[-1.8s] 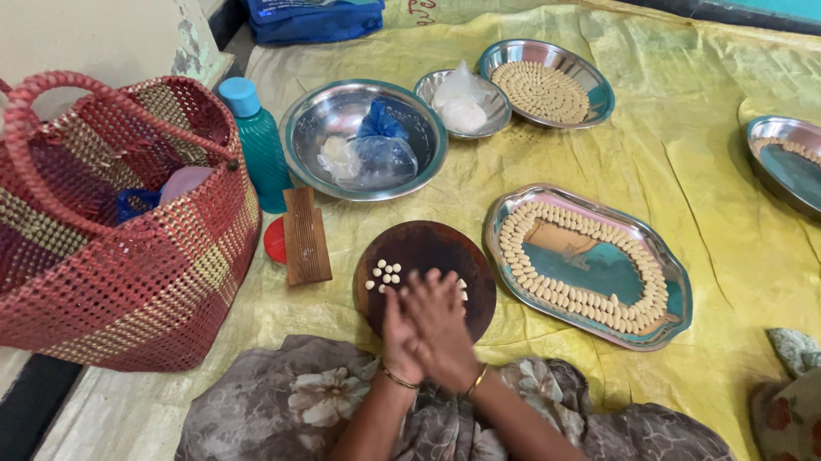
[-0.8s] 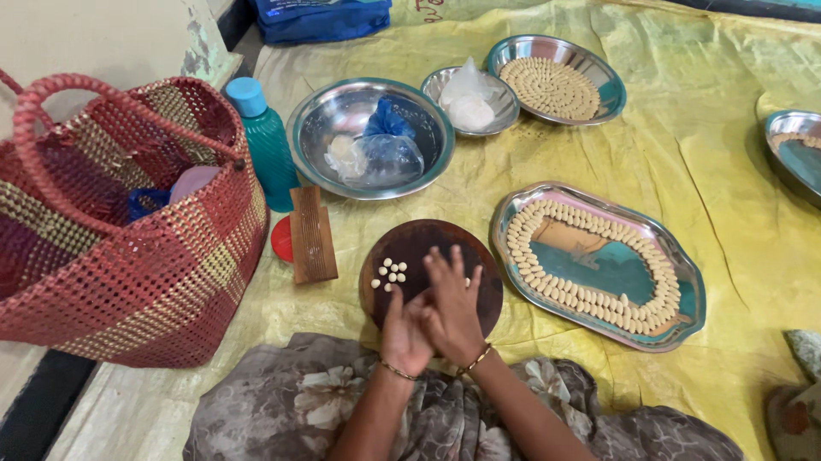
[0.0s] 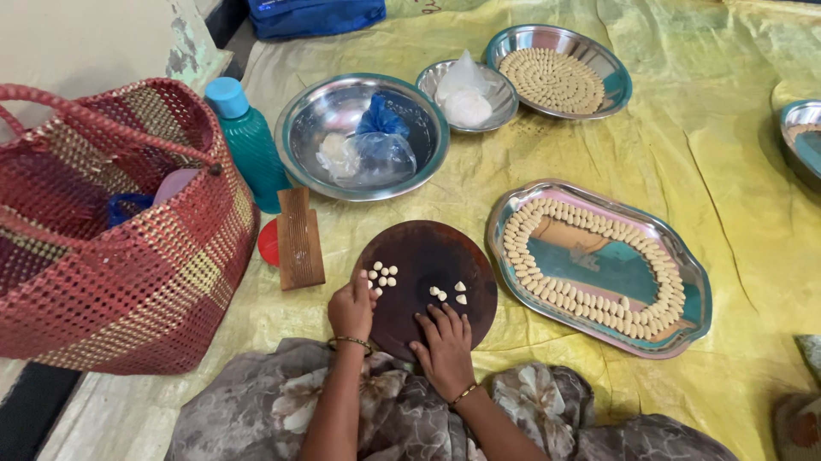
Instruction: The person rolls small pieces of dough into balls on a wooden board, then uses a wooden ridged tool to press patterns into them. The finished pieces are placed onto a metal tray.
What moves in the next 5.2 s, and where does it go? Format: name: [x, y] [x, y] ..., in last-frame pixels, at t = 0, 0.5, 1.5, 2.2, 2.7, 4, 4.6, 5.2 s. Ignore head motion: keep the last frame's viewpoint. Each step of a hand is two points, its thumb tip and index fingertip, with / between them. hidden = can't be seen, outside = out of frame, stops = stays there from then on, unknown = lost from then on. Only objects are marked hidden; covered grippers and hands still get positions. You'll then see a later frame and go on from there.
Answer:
ridged wooden tool: [299, 239] [297, 240] [324, 262] [271, 237] stops
small dough ball: [462, 298] [462, 298] [462, 298] [462, 298] [462, 298] [459, 299] [409, 327] hidden
left hand: [374, 233]/[381, 259] [326, 251]/[323, 234] [289, 245]/[276, 252] [297, 249]/[291, 238] [319, 263]/[306, 246] [344, 253]/[331, 224] [371, 267]/[424, 251] [377, 283]/[447, 260]
right hand: [398, 328]/[407, 292] [401, 331]/[408, 300] [403, 338]/[409, 307] [404, 338]/[409, 308] [403, 339]/[407, 308] [436, 305]/[440, 290] [407, 313]/[413, 290] [382, 288]/[413, 240]

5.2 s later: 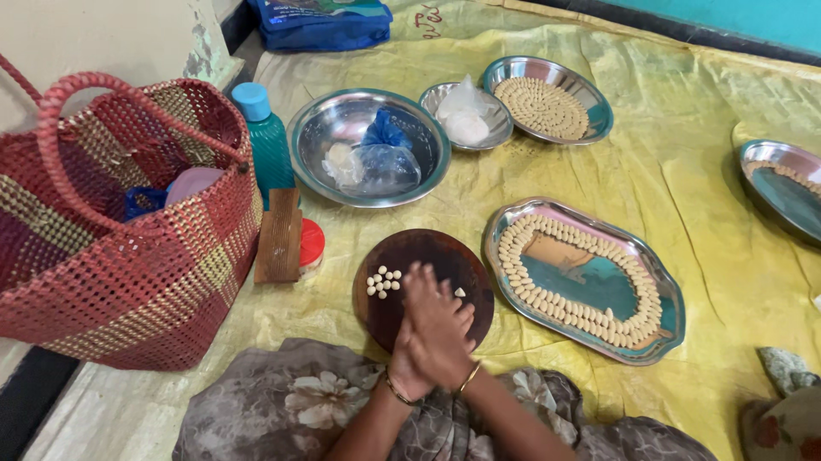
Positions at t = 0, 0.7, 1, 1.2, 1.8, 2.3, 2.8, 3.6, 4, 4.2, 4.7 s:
small dough ball: hidden hidden hidden hidden hidden [409, 293] [379, 280] hidden hidden hidden hidden
left hand: [395, 280]/[457, 263] [389, 291]/[440, 261] [388, 298]/[475, 267] [372, 284]/[444, 257] [433, 292]/[469, 280] [429, 274]/[421, 267] [402, 259]/[386, 253] [394, 254]/[393, 249] [417, 262]/[425, 261] [413, 265]/[455, 259] [400, 296]/[460, 279]
right hand: [394, 286]/[424, 244] [393, 361]/[385, 311] [395, 365]/[392, 306] [397, 362]/[395, 313] [427, 304]/[440, 269] [455, 322]/[460, 306] [444, 323]/[445, 326] [455, 304]/[457, 293] [444, 300]/[444, 296] [424, 328]/[431, 317] [417, 347]/[419, 294]

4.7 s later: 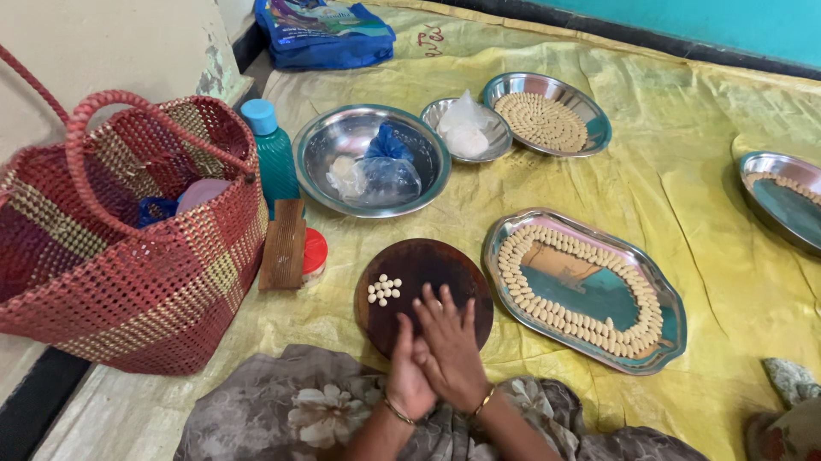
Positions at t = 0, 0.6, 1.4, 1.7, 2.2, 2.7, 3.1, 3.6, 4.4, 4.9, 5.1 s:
small dough ball: hidden hidden [415, 322] [407, 311] [383, 289] [383, 293] hidden hidden hidden hidden hidden
left hand: [397, 300]/[456, 284] [401, 306]/[488, 280] [419, 281]/[435, 310] [421, 285]/[426, 284] [391, 274]/[383, 265] [391, 282]/[382, 262] [402, 270]/[399, 260] [390, 269]/[434, 258] [383, 280]/[462, 254] [390, 274]/[460, 257] [412, 281]/[450, 273]
right hand: [414, 351]/[417, 299] [374, 367]/[385, 298] [443, 333]/[457, 305] [441, 334]/[454, 309] [442, 332]/[452, 312] [441, 332]/[452, 313] [439, 300]/[445, 285] [423, 328]/[425, 314] [416, 292]/[461, 268] [373, 344]/[380, 295] [419, 309]/[433, 270]

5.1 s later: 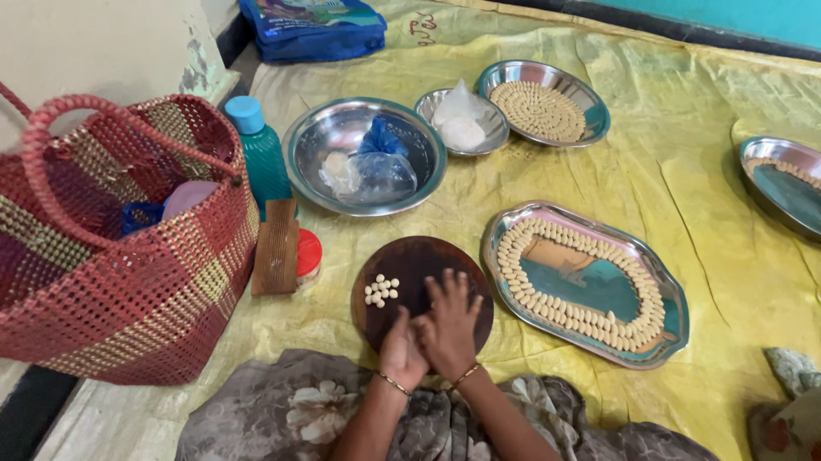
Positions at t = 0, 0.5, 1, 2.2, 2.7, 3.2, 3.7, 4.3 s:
small dough ball: [435, 302] [435, 302] [435, 302] hidden hidden hidden hidden [369, 297]
left hand: [409, 283]/[448, 273] [396, 255]/[380, 241] [377, 259]/[377, 237] [374, 289]/[444, 272] [372, 293]/[451, 276] [380, 290]/[439, 270] [387, 285]/[457, 267] [367, 263]/[386, 283]
right hand: [417, 310]/[430, 269] [435, 311]/[444, 290] [441, 303]/[446, 287] [407, 330]/[410, 283] [400, 348]/[408, 293] [373, 345]/[386, 276] [395, 320]/[415, 274] [415, 332]/[428, 302]

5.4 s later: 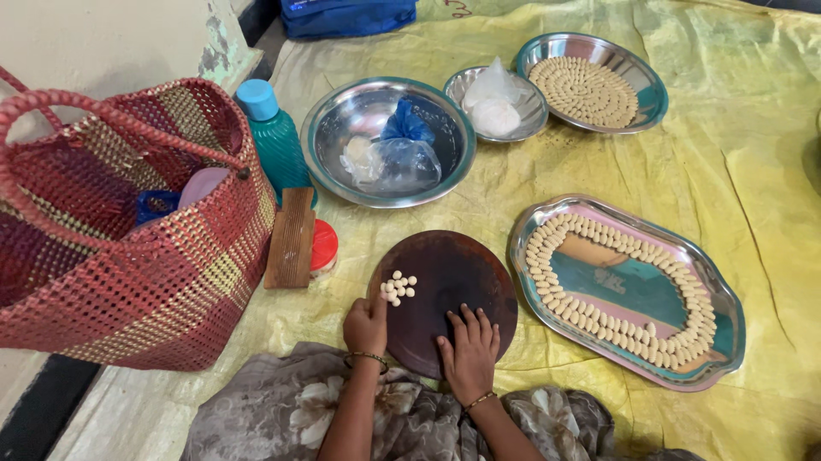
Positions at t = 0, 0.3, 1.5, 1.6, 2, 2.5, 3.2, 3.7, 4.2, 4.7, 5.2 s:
ridged wooden tool: [291, 239] [291, 239] [309, 234] [340, 225] [463, 270] [467, 404] [497, 365] [494, 369] [493, 360] [462, 333] [460, 350]
left hand: [392, 271]/[380, 293] [408, 293]/[385, 274] [299, 246]/[308, 242] [325, 249]/[333, 244] [425, 297]/[431, 289] [482, 341]/[481, 343] [500, 392]/[502, 353] [494, 386]/[497, 348] [485, 391]/[474, 334] [459, 354]/[440, 304] outside/[483, 456]
right hand: [436, 329]/[448, 304] [435, 330]/[447, 304] [469, 329]/[479, 322] [480, 335]/[493, 324] [565, 397]/[542, 367] [493, 398]/[523, 344] [526, 364]/[551, 324] [533, 357]/[548, 328] [562, 338]/[559, 326] [535, 350]/[552, 331] [466, 438]/[469, 434]

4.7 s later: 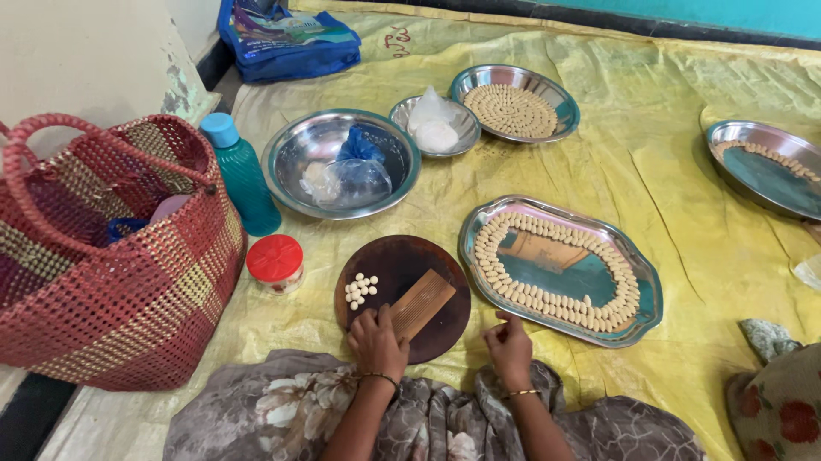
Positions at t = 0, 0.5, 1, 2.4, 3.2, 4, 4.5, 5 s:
ridged wooden tool: [414, 309] [413, 321] [413, 321] [406, 292] [406, 281] [406, 290] stops
small dough ball: [373, 279] [373, 279] [373, 279] [370, 272] [400, 303] [410, 295] [415, 286] [426, 282]
left hand: [412, 323]/[390, 280] [468, 407]/[443, 411] [466, 427]/[444, 434] [393, 321]/[386, 301] [403, 330]/[390, 298] [400, 336]/[389, 305] [399, 332]/[389, 301] [398, 328]/[387, 297]
right hand: [482, 321]/[494, 302] [429, 407]/[433, 405] [430, 423]/[440, 423] [372, 276]/[366, 268] [399, 309]/[409, 299] [410, 294]/[427, 281] [415, 284]/[437, 271] [435, 272]/[442, 266]

